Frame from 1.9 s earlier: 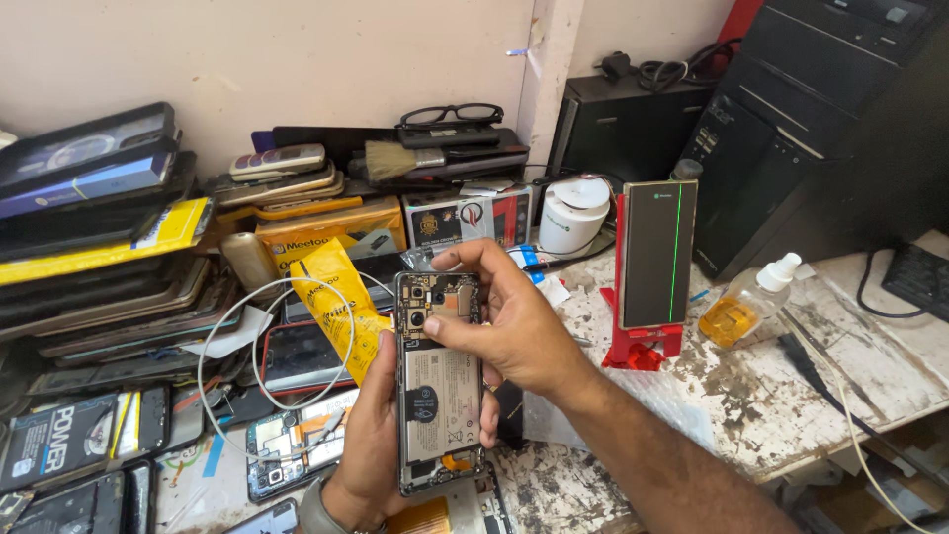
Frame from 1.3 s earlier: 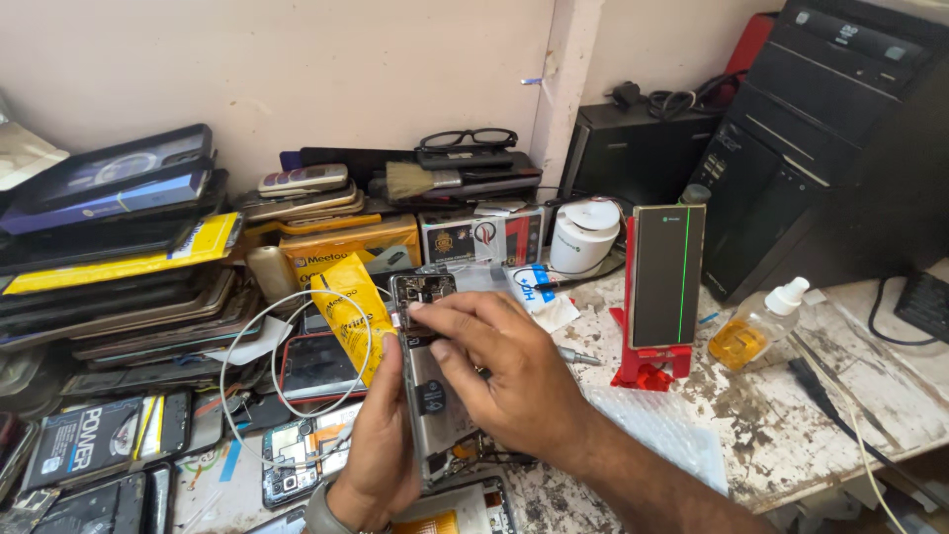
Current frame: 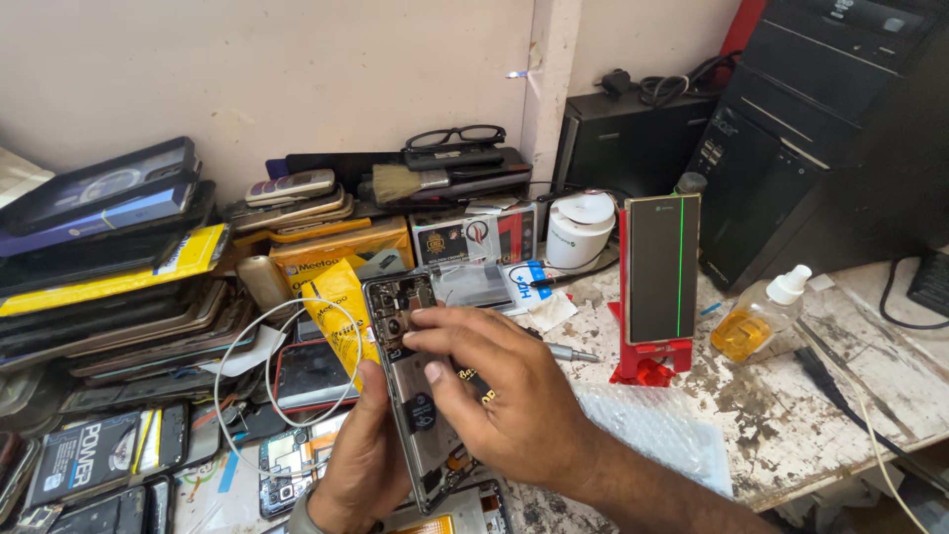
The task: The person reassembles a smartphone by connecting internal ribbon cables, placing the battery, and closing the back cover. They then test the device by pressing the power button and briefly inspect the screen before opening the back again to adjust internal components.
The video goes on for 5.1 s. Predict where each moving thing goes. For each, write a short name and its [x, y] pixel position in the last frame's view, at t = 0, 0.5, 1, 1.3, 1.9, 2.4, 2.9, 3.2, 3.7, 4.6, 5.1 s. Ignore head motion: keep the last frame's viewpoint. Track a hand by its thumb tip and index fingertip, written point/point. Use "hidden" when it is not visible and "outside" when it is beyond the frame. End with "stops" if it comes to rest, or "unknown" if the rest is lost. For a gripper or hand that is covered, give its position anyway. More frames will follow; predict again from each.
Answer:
left hand: [366, 366]/[440, 353] [379, 370]/[446, 353] [385, 392]/[437, 342] [386, 390]/[435, 336] [382, 377]/[439, 346] [378, 371]/[434, 340] [400, 384]/[439, 334] [408, 383]/[441, 334] [406, 378]/[442, 337] [406, 374]/[437, 329] [420, 390]/[436, 334]
right hand: [434, 373]/[413, 343] [434, 372]/[413, 349] [432, 379]/[413, 352] [432, 382]/[408, 352] [454, 373]/[410, 344] [451, 384]/[402, 343] [461, 373]/[417, 347] [464, 369]/[432, 351] [459, 376]/[428, 350] stops

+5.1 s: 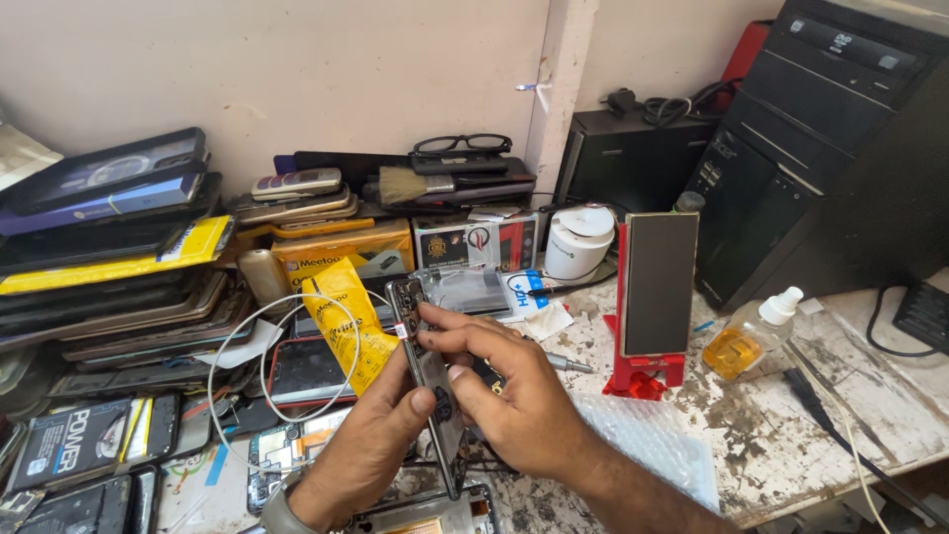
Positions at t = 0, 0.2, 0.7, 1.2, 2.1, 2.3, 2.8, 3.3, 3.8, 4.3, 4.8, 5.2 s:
smartphone with open back: [432, 387] [432, 382] [415, 364] stops
left hand: [421, 389]/[436, 336] [437, 388]/[425, 325] [457, 395]/[368, 284] [461, 428]/[355, 291] [462, 428]/[347, 291] stops
right hand: [455, 374]/[428, 344] [452, 357]/[428, 343] [453, 376]/[431, 334] [445, 382]/[433, 333] [451, 383]/[440, 328] [451, 383]/[435, 324] stops

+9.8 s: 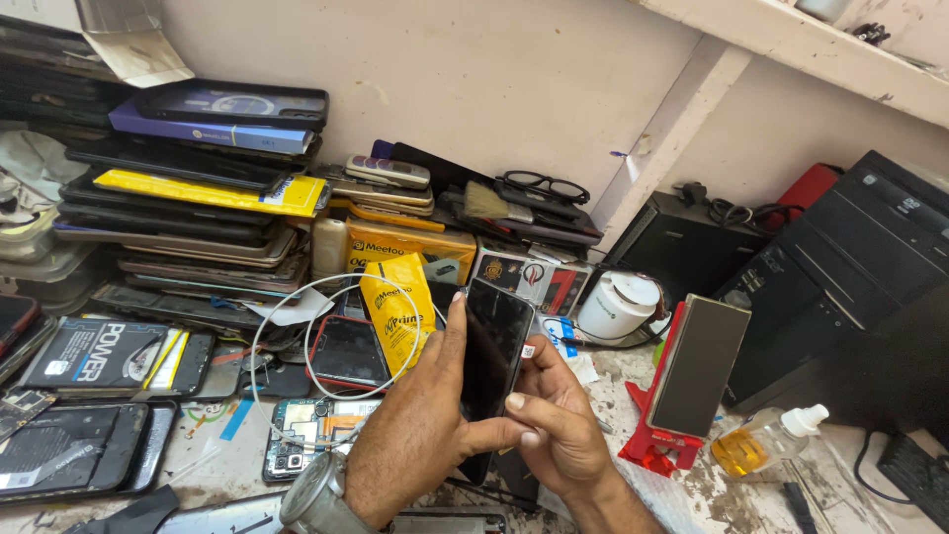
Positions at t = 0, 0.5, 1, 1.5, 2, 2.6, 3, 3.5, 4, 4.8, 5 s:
smartphone with open back: [486, 377] [491, 375] [479, 371] [418, 355] [398, 353] [416, 364] [464, 388] [467, 401] [496, 413] [516, 438] [514, 442]
left hand: [530, 442]/[449, 291] [531, 437]/[453, 291] [507, 392]/[492, 321] [384, 325]/[456, 283] [367, 325]/[428, 279] [394, 340]/[452, 284] [441, 365]/[499, 377] [447, 381]/[498, 362] [488, 393]/[533, 420] [523, 424]/[551, 458] [527, 429]/[555, 464]
right hand: [516, 399]/[515, 356] [522, 398]/[518, 347] [535, 378]/[507, 335] [504, 421]/[518, 410] [458, 465]/[459, 427] [464, 454]/[463, 411] [482, 418]/[502, 349] [471, 435]/[483, 362] [549, 360]/[550, 320] [543, 363]/[529, 344] [541, 361]/[531, 346]

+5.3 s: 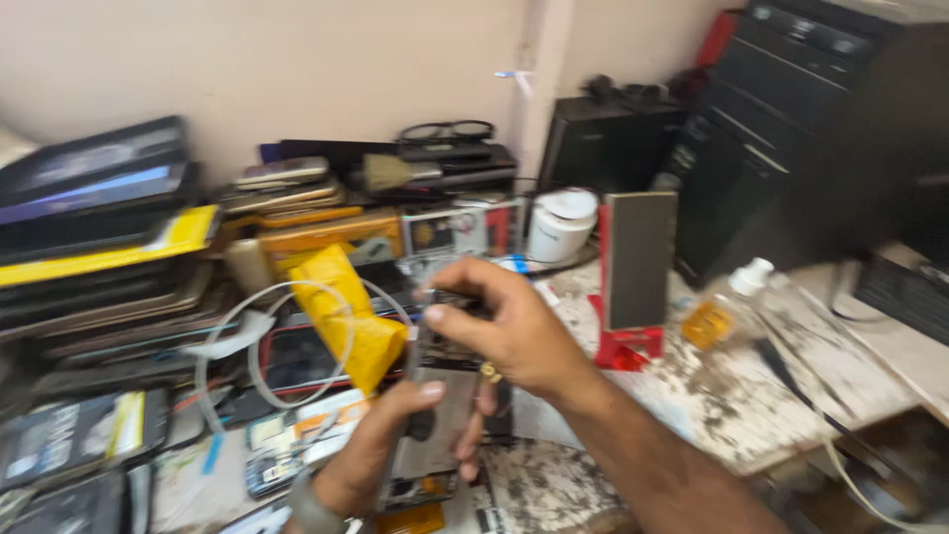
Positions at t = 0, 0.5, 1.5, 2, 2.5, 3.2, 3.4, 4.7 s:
smartphone with open back: [433, 398] [491, 382] [612, 350] [610, 357] [591, 356] [603, 371] [599, 357] [574, 361]
white charging cable: [824, 423] [824, 423] outside outside outside outside outside outside
left hand: [422, 390]/[471, 406] [278, 377]/[314, 368] [575, 311]/[618, 299] [582, 333]/[612, 302] [571, 341]/[587, 293] [606, 361]/[636, 318] [666, 406]/[664, 354] [626, 414]/[597, 329]
right hand: [427, 314]/[418, 297] [704, 327]/[703, 318] [755, 463]/[776, 455] [725, 467]/[747, 448] [709, 459]/[729, 441] [681, 449]/[696, 423] [678, 455]/[688, 425] [667, 457]/[686, 438]

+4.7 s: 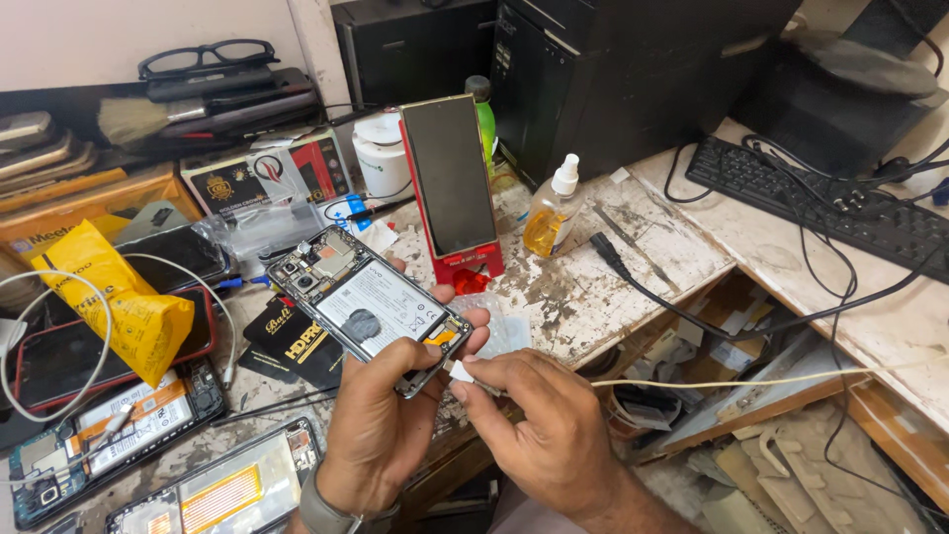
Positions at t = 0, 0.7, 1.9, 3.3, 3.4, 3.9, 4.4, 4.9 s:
smartphone with open back: [368, 309] [351, 300] [338, 321] [446, 253] [445, 262] [424, 323] [434, 336] [437, 297]
white charging cable: [712, 384] [698, 362] [700, 379] [773, 401] [772, 400] [751, 405] [753, 404] [774, 398]
left hand: [424, 354]/[401, 266] [426, 351]/[386, 256] [373, 328]/[383, 280] [413, 289]/[414, 257] [410, 290]/[414, 257] [398, 325]/[420, 257] [400, 338]/[388, 302] [399, 295]/[400, 269]
right hand: [460, 391]/[472, 368] [459, 385]/[471, 367] [452, 379]/[445, 339] [496, 315]/[496, 302] [494, 322]/[493, 309] [517, 350]/[490, 312] [502, 358]/[495, 320] [495, 352]/[495, 333]

